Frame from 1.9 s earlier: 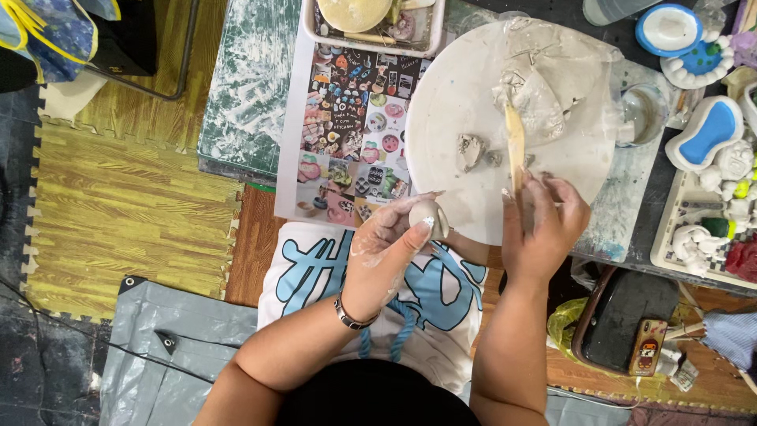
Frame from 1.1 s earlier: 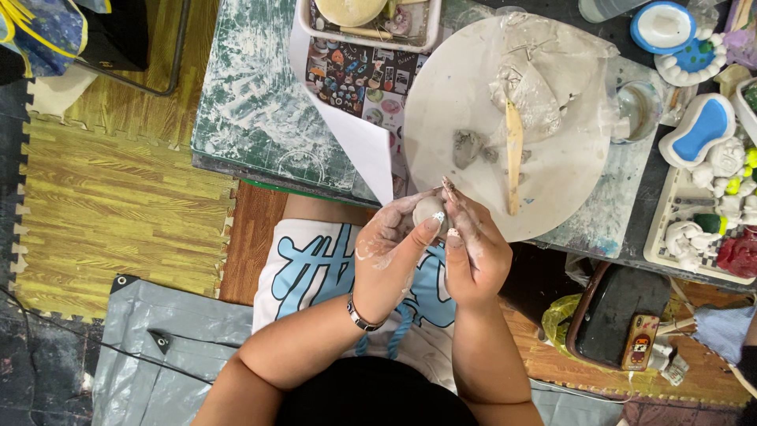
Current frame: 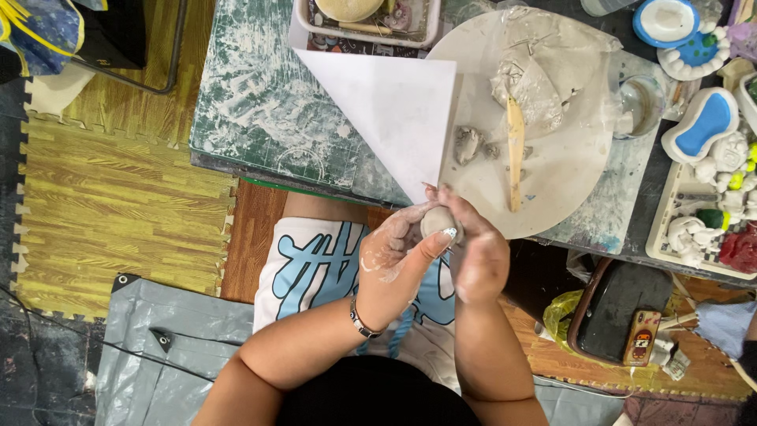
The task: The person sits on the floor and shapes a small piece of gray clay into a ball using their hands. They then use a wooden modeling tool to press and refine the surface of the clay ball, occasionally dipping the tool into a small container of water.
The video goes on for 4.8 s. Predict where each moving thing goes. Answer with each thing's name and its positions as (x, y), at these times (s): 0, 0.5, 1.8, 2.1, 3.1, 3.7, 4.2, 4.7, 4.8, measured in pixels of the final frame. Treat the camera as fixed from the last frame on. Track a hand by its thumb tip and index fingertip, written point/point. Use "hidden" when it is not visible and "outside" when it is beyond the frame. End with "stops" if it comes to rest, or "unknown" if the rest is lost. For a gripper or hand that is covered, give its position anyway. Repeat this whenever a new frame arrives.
gray clay ball: (439, 224) (442, 229) (444, 230) (448, 252) (429, 264) (428, 269) (420, 250) (424, 245) (429, 246)
left hand: (445, 239)/(441, 206) (447, 246)/(444, 211) (432, 240)/(436, 205) (414, 235)/(439, 225) (398, 260)/(426, 240) (402, 264)/(438, 249) (393, 250)/(439, 230) (400, 254)/(434, 228) (410, 260)/(435, 226)
right hand: (482, 245)/(451, 214) (473, 240)/(457, 211) (427, 252)/(457, 209) (431, 267)/(478, 220) (415, 276)/(438, 234) (416, 281)/(445, 236) (429, 289)/(485, 231) (425, 295)/(470, 214) (426, 292)/(480, 208)

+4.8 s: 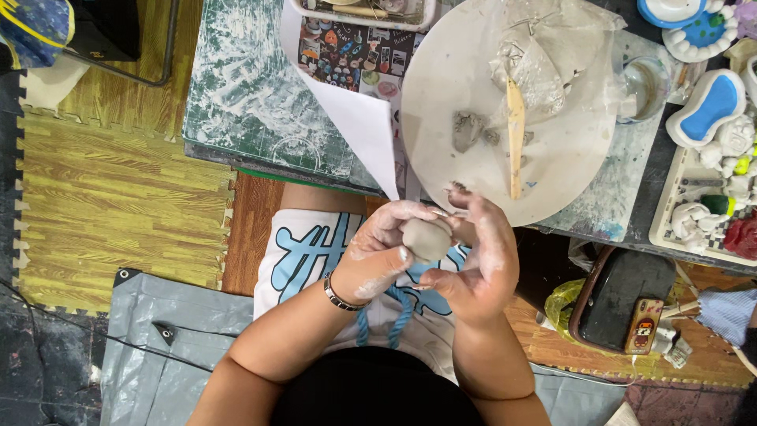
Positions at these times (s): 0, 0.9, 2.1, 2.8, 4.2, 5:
gray clay ball: (426, 239) (427, 244) (425, 253) (426, 254) (427, 241) (433, 223)
left hand: (406, 253)/(431, 218) (405, 265)/(422, 221) (409, 277)/(420, 235) (417, 276)/(422, 238) (406, 259)/(424, 203) (413, 208)/(434, 185)
right hand: (423, 285)/(477, 199) (418, 270)/(458, 208) (424, 278)/(450, 224) (432, 284)/(449, 229) (418, 275)/(437, 211) (412, 245)/(438, 183)

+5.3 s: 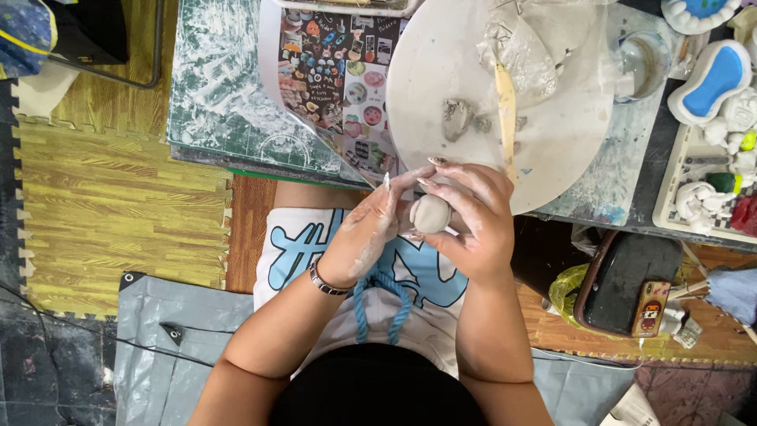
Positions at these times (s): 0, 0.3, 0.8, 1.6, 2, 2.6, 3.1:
gray clay ball: (431, 214) (430, 212) (431, 217) (438, 229) stops
left hand: (389, 191)/(425, 174) (412, 201)/(432, 195) (410, 210)/(432, 207) (415, 226)/(441, 214) stops
right hand: (409, 231)/(433, 184) (409, 242)/(436, 182) (447, 245)/(436, 186) (439, 264)/(450, 206) (449, 256)/(452, 207) (456, 249)/(451, 201) (476, 245)/(461, 203)

